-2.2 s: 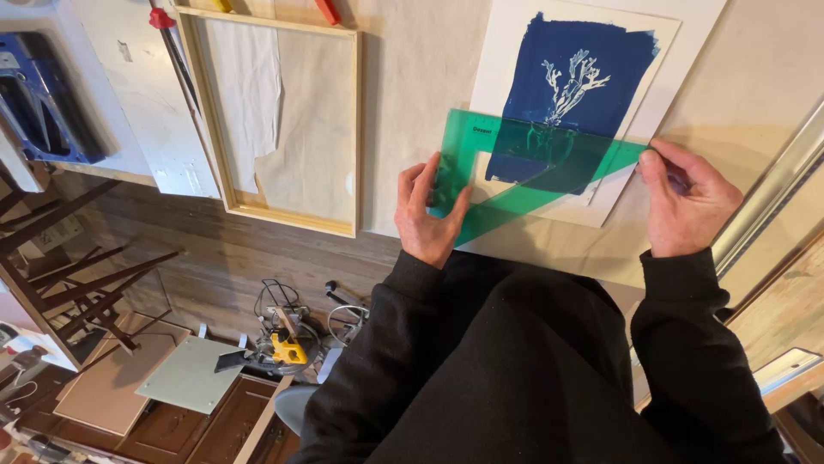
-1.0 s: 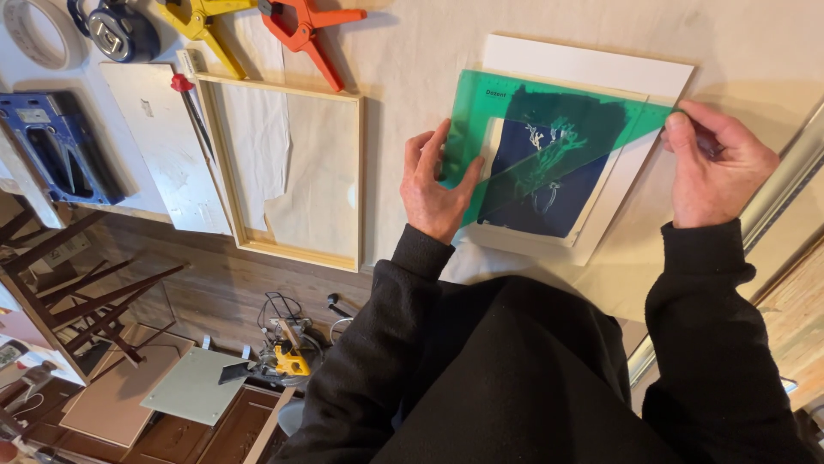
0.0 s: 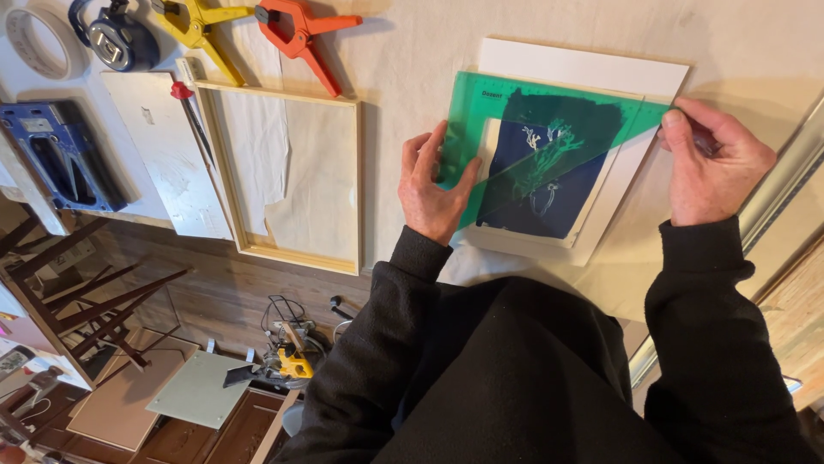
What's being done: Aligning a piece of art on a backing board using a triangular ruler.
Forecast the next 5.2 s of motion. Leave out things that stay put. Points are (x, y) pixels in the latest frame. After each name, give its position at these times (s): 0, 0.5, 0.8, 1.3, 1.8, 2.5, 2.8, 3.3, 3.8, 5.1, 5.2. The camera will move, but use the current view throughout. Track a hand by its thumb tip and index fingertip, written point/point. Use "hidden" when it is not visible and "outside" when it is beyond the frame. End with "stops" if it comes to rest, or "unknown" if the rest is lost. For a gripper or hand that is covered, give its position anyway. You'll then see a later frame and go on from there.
green transparent triangular ruler: (528, 139) (528, 137) (527, 137) (527, 136) (526, 137) (496, 135) (531, 119) (533, 109) (534, 103) stops
left hand: (477, 163)/(446, 123) (476, 163)/(444, 122) (477, 161)/(445, 122) (477, 161)/(445, 121) (475, 161)/(445, 120) (471, 112)/(495, 60) (516, 85)/(549, 51) (517, 70)/(560, 29) (526, 62)/(565, 30) (532, 54)/(570, 20) (532, 54)/(570, 20)
right hand: (664, 118)/(679, 105) (664, 116)/(678, 103) (665, 113)/(678, 101) (662, 115)/(679, 101) (662, 114)/(678, 100) (562, 262)/(568, 249) (545, 264)/(557, 250) (534, 255)/(551, 246) (542, 247)/(556, 237) stops

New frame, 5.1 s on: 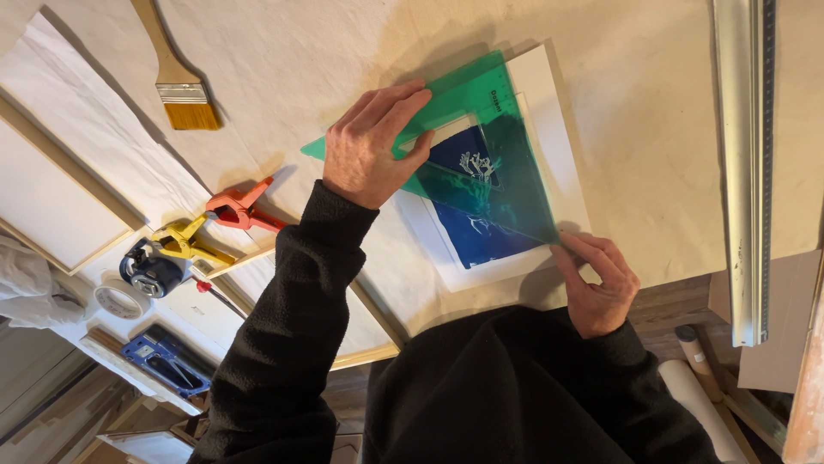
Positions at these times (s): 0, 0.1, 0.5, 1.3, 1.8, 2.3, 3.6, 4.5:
green transparent triangular ruler: (457, 150) (457, 150) (457, 149) (455, 149) (457, 163) (483, 280) (496, 277) (494, 275)
left hand: (423, 128)/(426, 94) (423, 128)/(426, 94) (422, 126)/(424, 95) (421, 127)/(423, 96) (425, 143)/(423, 114) (461, 272)/(459, 260) (475, 262)/(477, 252) (473, 261)/(476, 250)
right hand: (556, 251)/(562, 238) (556, 252)/(562, 238) (554, 250)/(561, 237) (552, 250)/(558, 236) (556, 265)/(565, 250) (565, 317)/(569, 306) (562, 302)/(564, 282) (561, 299)/(563, 280)

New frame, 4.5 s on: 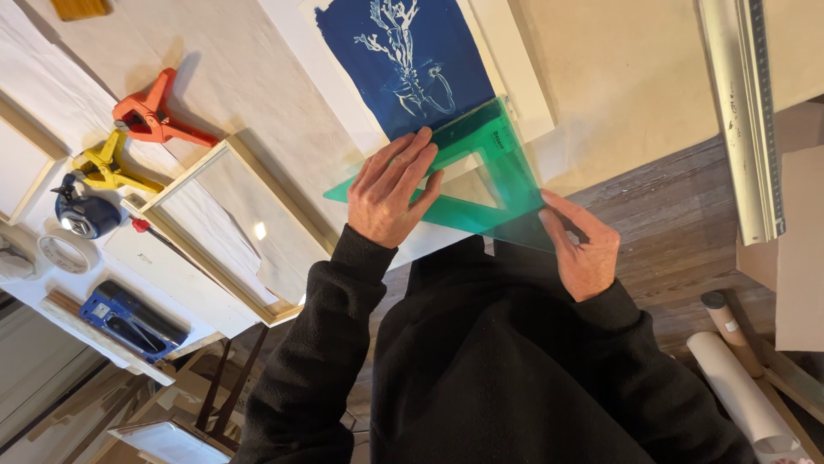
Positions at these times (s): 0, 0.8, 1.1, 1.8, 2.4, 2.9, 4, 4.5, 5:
green transparent triangular ruler: (465, 183) (465, 182) (465, 184) (401, 60) (402, 34) (399, 28) stops
left hand: (438, 164)/(437, 143) (439, 163)/(438, 144) (438, 164)/(436, 145) (353, 35)/outside (351, 2)/outside outside stops
right hand: (545, 213)/(546, 190) (543, 213)/(544, 190) (543, 214)/(545, 191) (506, 180)/(516, 128) (501, 157)/(513, 107) (501, 153)/(512, 104) stops

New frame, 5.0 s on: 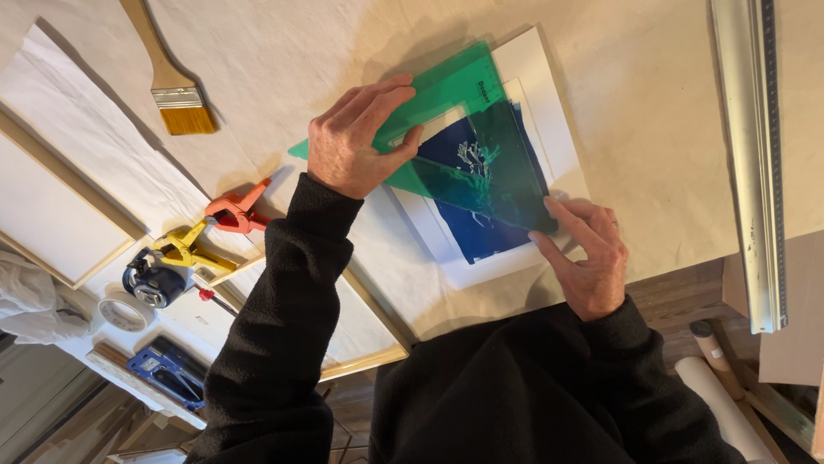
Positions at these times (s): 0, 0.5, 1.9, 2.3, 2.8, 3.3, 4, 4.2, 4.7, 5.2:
green transparent triangular ruler: (451, 146) (452, 148) (532, 309) (532, 301) (531, 297) (530, 296) stops
left hand: (410, 122)/(408, 94) (413, 124)/(411, 97) (504, 327)/(465, 321) (504, 319)/(464, 312) (505, 311)/(459, 300) (506, 309)/(459, 296) (506, 308)/(460, 295) (506, 307)/(460, 294) (507, 308)/(459, 290) (500, 305)/(456, 288)
right hand: (532, 241)/(545, 204) (534, 243)/(545, 206) (633, 266)/(623, 253) (627, 258)/(614, 252) (632, 253)/(611, 245) (632, 249)/(613, 239) (630, 247)/(611, 236) (635, 245)/(614, 233) (634, 245)/(612, 234) (634, 240)/(609, 229)

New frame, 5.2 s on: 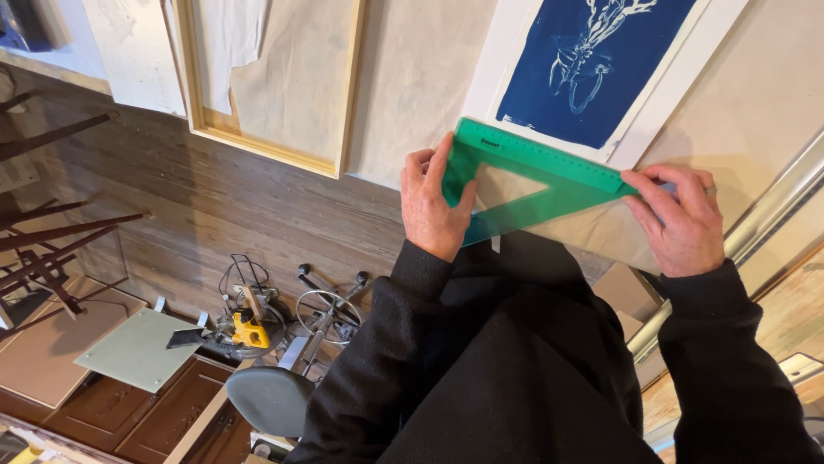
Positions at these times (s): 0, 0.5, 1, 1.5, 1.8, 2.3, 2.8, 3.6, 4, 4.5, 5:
right hand: (625, 202)/(623, 176) (623, 198)/(621, 175) (625, 197)/(622, 178) (629, 203)/(623, 176) (619, 185)/(658, 116) (613, 195)/(654, 107) (609, 193)/(650, 107) stops

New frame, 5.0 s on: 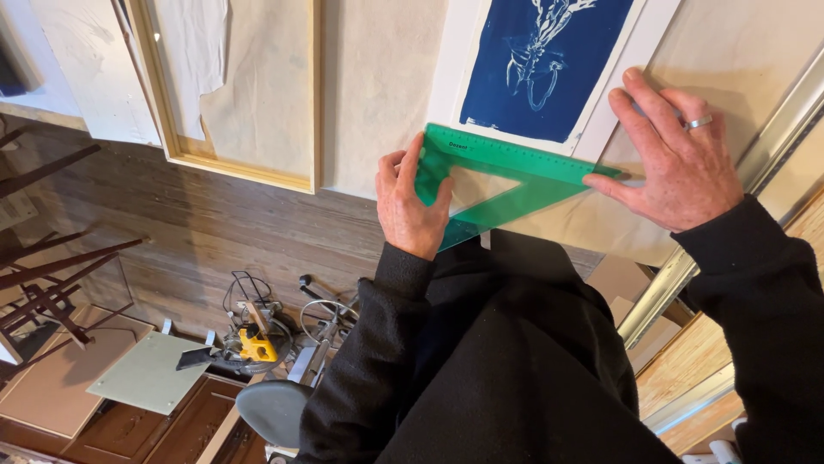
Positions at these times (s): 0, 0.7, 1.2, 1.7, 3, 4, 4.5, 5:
green transparent triangular ruler: (483, 188) (483, 188) (483, 187) (482, 188) (479, 194) outside outside outside
left hand: (448, 184)/(422, 135) (448, 182)/(421, 136) (447, 183)/(421, 136) (447, 182)/(421, 134) (443, 188)/(413, 142) outside outside outside
right hand: (589, 179)/(616, 94) (589, 181)/(617, 96) (587, 178)/(614, 96) (587, 179)/(615, 95) (586, 174)/(618, 93) (615, 132)/(627, 100) (616, 140)/(625, 109) (618, 139)/(626, 108)

